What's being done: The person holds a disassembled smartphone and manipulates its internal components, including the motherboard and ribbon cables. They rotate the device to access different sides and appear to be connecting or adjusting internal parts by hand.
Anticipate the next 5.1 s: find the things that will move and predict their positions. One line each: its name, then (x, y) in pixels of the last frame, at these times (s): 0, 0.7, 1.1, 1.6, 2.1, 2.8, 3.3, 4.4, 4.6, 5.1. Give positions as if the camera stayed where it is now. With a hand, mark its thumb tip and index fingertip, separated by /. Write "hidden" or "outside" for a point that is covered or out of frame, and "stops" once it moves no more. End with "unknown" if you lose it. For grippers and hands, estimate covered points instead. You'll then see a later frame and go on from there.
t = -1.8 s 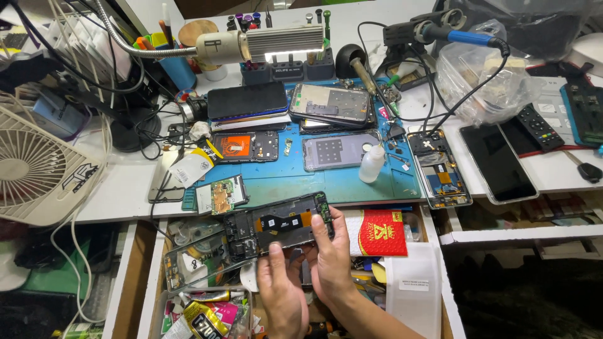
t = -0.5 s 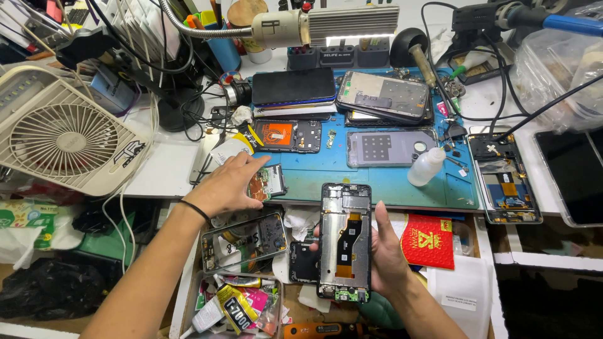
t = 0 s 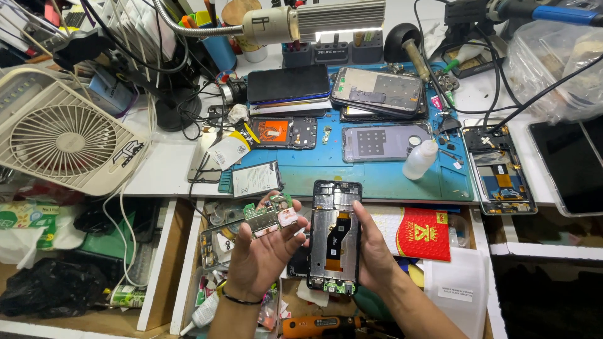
opened smartphone frame with ribbon cable: (334, 237) (333, 241) (335, 239) (334, 239) (333, 242) (336, 239) (337, 239) (330, 248) stops
green motherboard with copper shield: (270, 215) (302, 203) (303, 202) (340, 201) (339, 202) (336, 215) (335, 215) (323, 217) (327, 214) (326, 212)
left hand: (247, 226)/(282, 196) (319, 217)/(289, 188) (319, 218)/(285, 186) (358, 215)/(319, 165) (360, 218)/(324, 179) (320, 236)/(322, 191) (318, 230)/(321, 195) (313, 235)/(305, 204) (318, 231)/(310, 199) (316, 230)/(307, 195)
right hand: (356, 203)/(315, 214) (337, 226)/(320, 232) (326, 239)/(314, 222) (323, 232)/(309, 207) (327, 222)/(310, 213) (332, 223)/(326, 225) (331, 226)/(327, 226) (325, 247)/(309, 240) (324, 240)/(307, 246) (333, 220)/(306, 242)

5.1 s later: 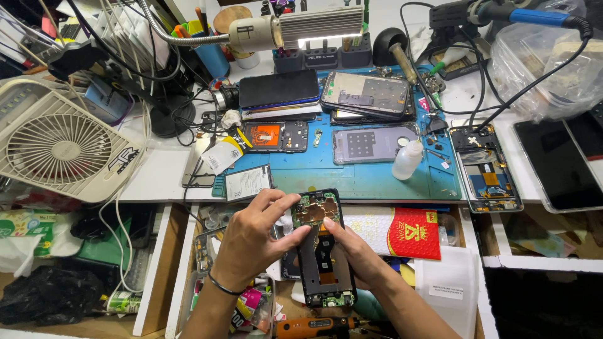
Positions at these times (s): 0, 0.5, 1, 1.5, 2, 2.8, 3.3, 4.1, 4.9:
left hand: (307, 229)/(298, 195) (307, 229)/(298, 195) (308, 228)/(298, 195) (307, 225)/(298, 195) (315, 227)/(308, 192) (322, 224)/(318, 194) (319, 231)/(321, 184) (292, 216)/(297, 204) (292, 218)/(295, 206)
right hand: (325, 220)/(299, 242) (324, 220)/(297, 249) (319, 220)/(300, 233) (319, 220)/(303, 229) (318, 221)/(311, 228) (322, 220)/(306, 241) (323, 216)/(302, 242) (325, 217)/(296, 228) (323, 216)/(305, 224)

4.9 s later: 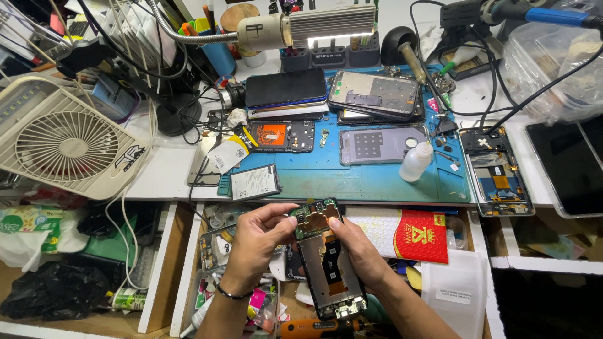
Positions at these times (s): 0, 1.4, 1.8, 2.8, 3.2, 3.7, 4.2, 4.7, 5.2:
left hand: (297, 220)/(300, 208) (297, 226)/(299, 209) (297, 227)/(299, 210) (325, 211)/(327, 215) (329, 211)/(333, 212) (331, 223)/(333, 214) (330, 233)/(331, 195) (326, 224)/(337, 198) (322, 223)/(336, 194)
right hand: (328, 218)/(310, 226) (329, 219)/(308, 217) (327, 221)/(308, 224) (322, 227)/(307, 235) (319, 230)/(307, 230) (318, 230)/(315, 240) (317, 233)/(308, 220) (321, 228)/(310, 213) (319, 235)/(307, 215)

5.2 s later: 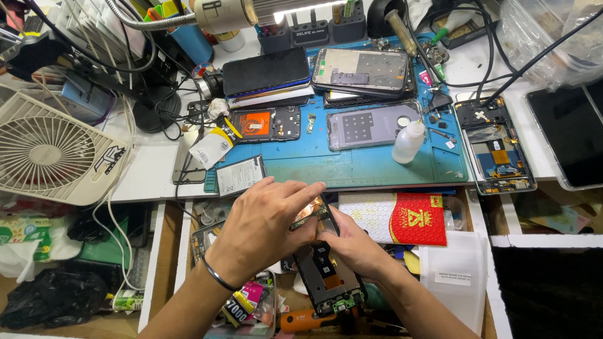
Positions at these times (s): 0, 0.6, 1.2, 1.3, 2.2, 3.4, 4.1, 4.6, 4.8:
opened smartphone frame with ribbon cable: (324, 261) (323, 258) (324, 252) (323, 249) (323, 246) (322, 250) (325, 251) stops
left hand: (310, 219)/(322, 186) (313, 218)/(322, 192) (317, 225)/(323, 177) (314, 228)/(311, 167) (301, 228)/(292, 173) (316, 214)/(321, 178) stops
right hand: (308, 230)/(297, 210) (311, 231)/(300, 199) (314, 223)/(306, 189) (310, 222)/(306, 192) (312, 222)/(309, 188) (320, 210)/(310, 185) (321, 211)/(310, 191) (323, 205)/(307, 202) (322, 207)/(308, 206)

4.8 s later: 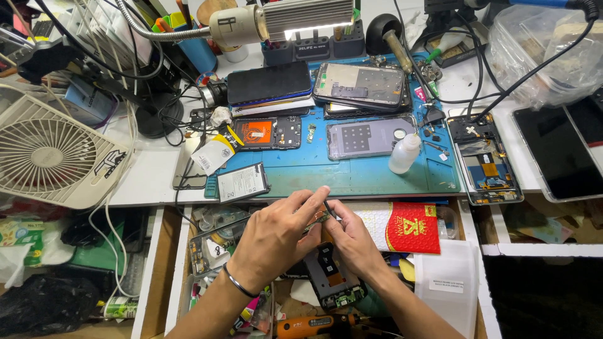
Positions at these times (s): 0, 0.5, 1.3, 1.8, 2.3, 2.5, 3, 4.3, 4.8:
green motherboard with copper shield: (319, 216) (318, 216) (320, 213) (319, 210) (310, 210) stops
left hand: (317, 223)/(326, 189) (314, 225)/(326, 190) (318, 226)/(325, 192) (321, 223)/(321, 179) (274, 211)/(282, 200) (282, 212)/(289, 206) (284, 206)/(290, 203) (308, 233)/(310, 180) (308, 229)/(313, 177)
right hand: (323, 213)/(308, 213) (326, 212)/(309, 211) (333, 213)/(316, 194) (334, 212)/(318, 195) (339, 210)/(327, 192) (334, 211)/(319, 195) (335, 210)/(318, 196) (330, 211)/(312, 195) (331, 212)/(318, 192)

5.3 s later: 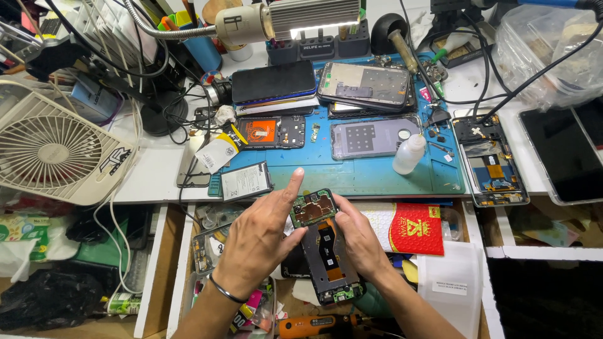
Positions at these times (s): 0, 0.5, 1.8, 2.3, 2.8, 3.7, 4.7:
left hand: (301, 232)/(298, 171) (303, 228)/(308, 175) (305, 234)/(303, 184) (305, 236)/(293, 180) (307, 236)/(297, 192) (308, 230)/(300, 193) (301, 232)/(292, 193)

